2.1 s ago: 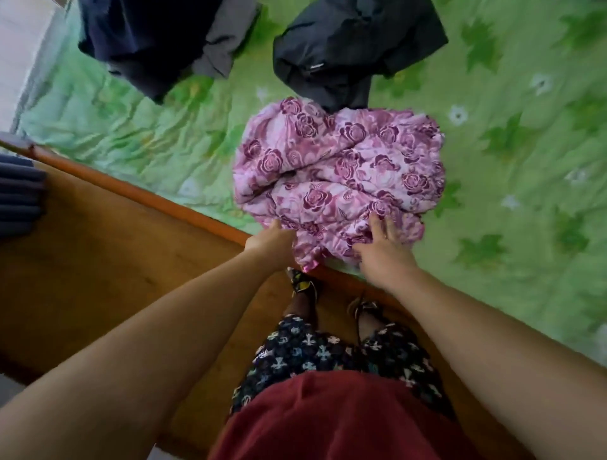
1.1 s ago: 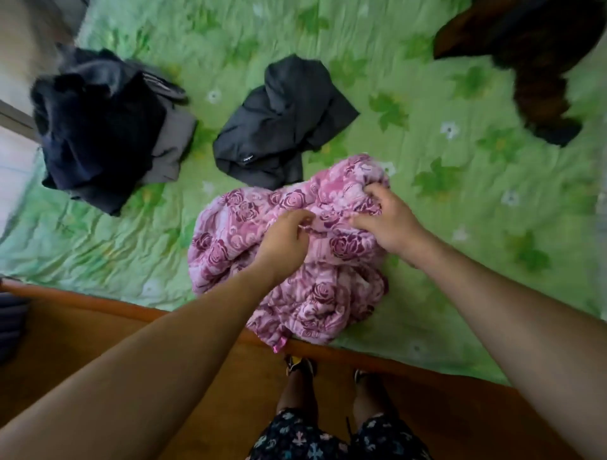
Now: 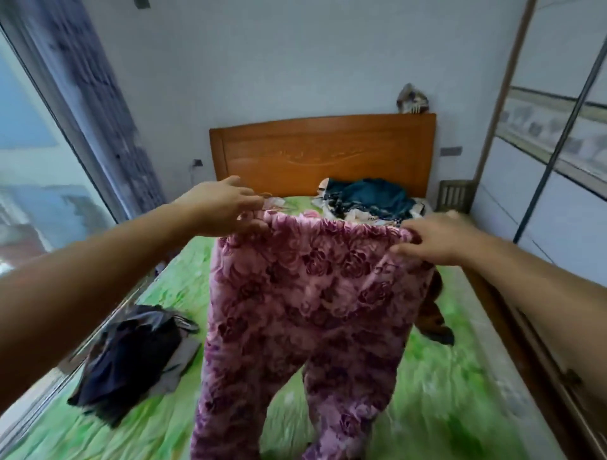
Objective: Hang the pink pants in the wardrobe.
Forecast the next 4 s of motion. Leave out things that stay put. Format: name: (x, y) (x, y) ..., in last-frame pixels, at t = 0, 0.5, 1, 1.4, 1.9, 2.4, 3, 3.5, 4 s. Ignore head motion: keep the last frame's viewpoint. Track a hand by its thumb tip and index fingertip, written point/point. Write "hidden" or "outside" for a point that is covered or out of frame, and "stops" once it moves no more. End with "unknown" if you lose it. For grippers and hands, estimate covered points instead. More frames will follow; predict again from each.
pink floral pants: (313, 313) (328, 256) (368, 306) (513, 404) hidden hidden hidden outside outside
left hand: (267, 228)/(261, 213) (260, 134)/(265, 123) (328, 167)/(340, 170) (567, 206)/(524, 178) unknown
right hand: (386, 248)/(410, 243) (414, 158)/(452, 154) (536, 264)/outside outside unknown

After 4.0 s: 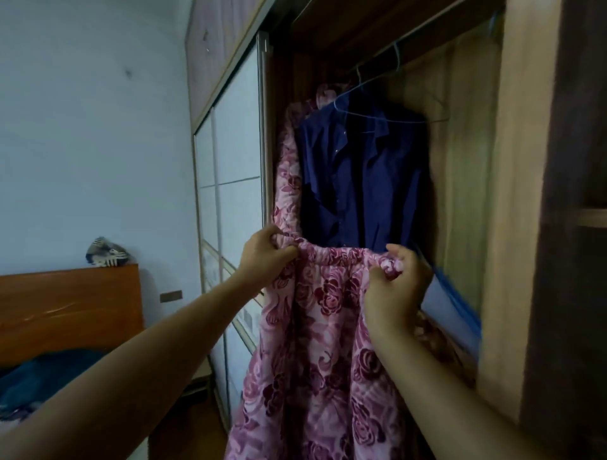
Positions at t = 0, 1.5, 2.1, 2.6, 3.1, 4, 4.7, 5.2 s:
pink floral pants: (321, 356) (389, 230) (384, 335) (383, 317) hidden hidden hidden (386, 302)
blue wire hanger: (391, 100) (391, 100) (391, 100) (391, 100) (391, 100) (380, 93) (364, 100) (389, 198)
left hand: (295, 249)/(286, 246) (393, 155)/(385, 171) (381, 297)/(391, 283) (387, 277)/(394, 268) (380, 162)/(382, 155) (343, 83)/(347, 91) (317, 91)/(321, 101) (322, 173)/(323, 179)
right hand: (379, 268)/(387, 246) (457, 159)/(458, 165) (429, 314)/(434, 315) (419, 288)/(428, 285) (406, 161)/(418, 149) (418, 149)/(427, 132) (414, 135)/(435, 117) (437, 220)/(434, 231)

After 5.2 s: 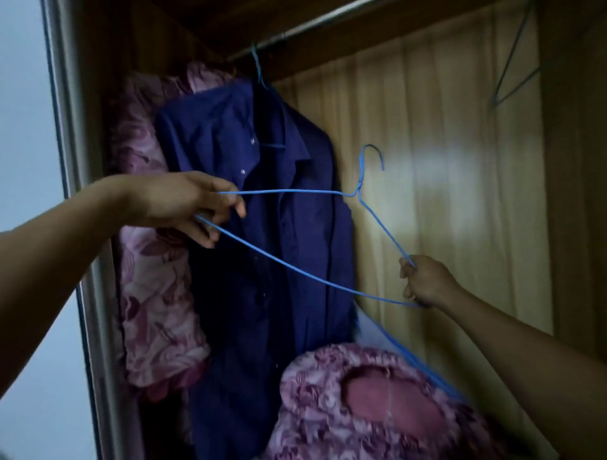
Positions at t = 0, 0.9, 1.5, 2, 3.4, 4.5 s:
pink floral pants: (370, 408) outside (390, 430) (391, 445) (394, 365) (274, 158)
blue wire hanger: (332, 237) (348, 351) (380, 318) (370, 323) (381, 240) (292, 7)
left hand: (239, 204)/(241, 216) (352, 315)/(342, 322) (383, 298)/(380, 307) (369, 315)/(364, 281) (334, 252)/(330, 256) (209, 4)/(201, 7)
right hand: (403, 262)/(402, 278) (443, 392)/(452, 403) (417, 282)/(408, 269) (396, 326)/(414, 309) (450, 279)/(456, 270) (331, 83)/(341, 68)

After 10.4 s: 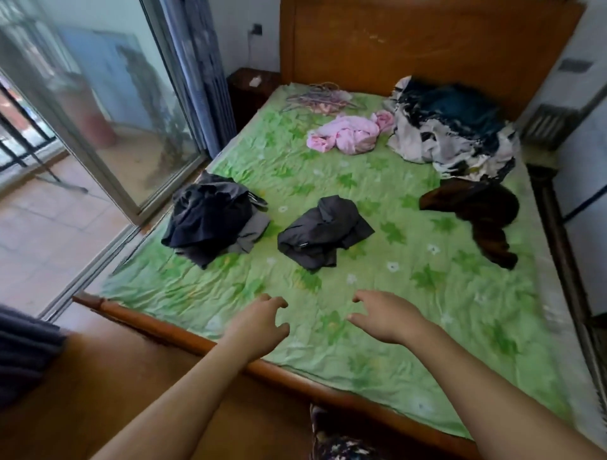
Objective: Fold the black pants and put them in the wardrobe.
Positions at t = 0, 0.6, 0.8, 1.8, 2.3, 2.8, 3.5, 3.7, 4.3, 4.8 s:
black pants: (324, 231) (324, 231) (324, 231) (324, 231) (327, 227) (332, 215) (329, 203) (334, 185) (327, 167) (332, 145)
left hand: (290, 321)/(287, 299) (265, 250)/(264, 238) (270, 244)/(272, 233) (289, 259)/(296, 251) (299, 251)/(301, 246) (305, 224)/(303, 225) (291, 147)/(294, 146) (287, 126)/(289, 128) (309, 48)/(315, 26) (322, 14)/outside
right hand: (346, 313)/(354, 296) (316, 244)/(322, 238) (317, 244)/(326, 238) (325, 250)/(326, 238) (321, 245)/(324, 246) (330, 224)/(337, 230) (373, 161)/(382, 152) (366, 147)/(383, 142) (371, 114)/(389, 114) (292, 141)/(330, 125)

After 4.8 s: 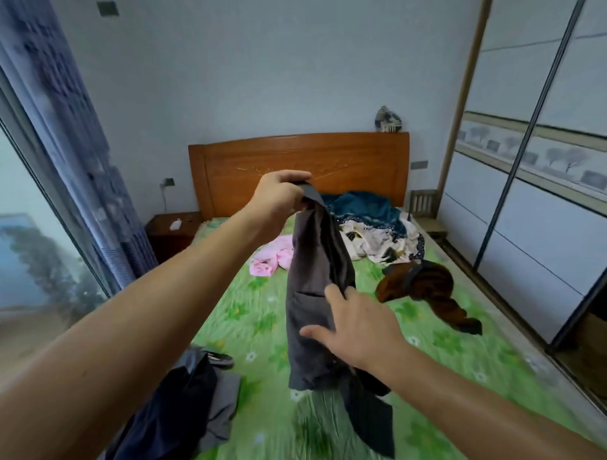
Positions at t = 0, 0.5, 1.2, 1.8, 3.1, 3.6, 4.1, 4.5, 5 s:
black pants: (322, 299) (346, 268) (311, 294) (316, 236) (317, 255) (316, 256) (353, 205) (364, 223) (342, 361)
left hand: (295, 205)/(310, 182) (259, 188)/(258, 188) (210, 233)/(234, 233) (184, 154)/(188, 157) (337, 174)/(313, 147) (271, 158)/(274, 143) (282, 57)/(271, 15) (300, 84)/(292, 58) (307, 327)/(304, 322)
right hand: (304, 324)/(329, 291) (389, 214)/(388, 209) (364, 243)/(363, 241) (373, 129)/(407, 138) (331, 155)/(318, 158) (360, 162)/(370, 155) (409, 48)/(433, 3) (404, 80)/(408, 52) (363, 319)/(367, 312)

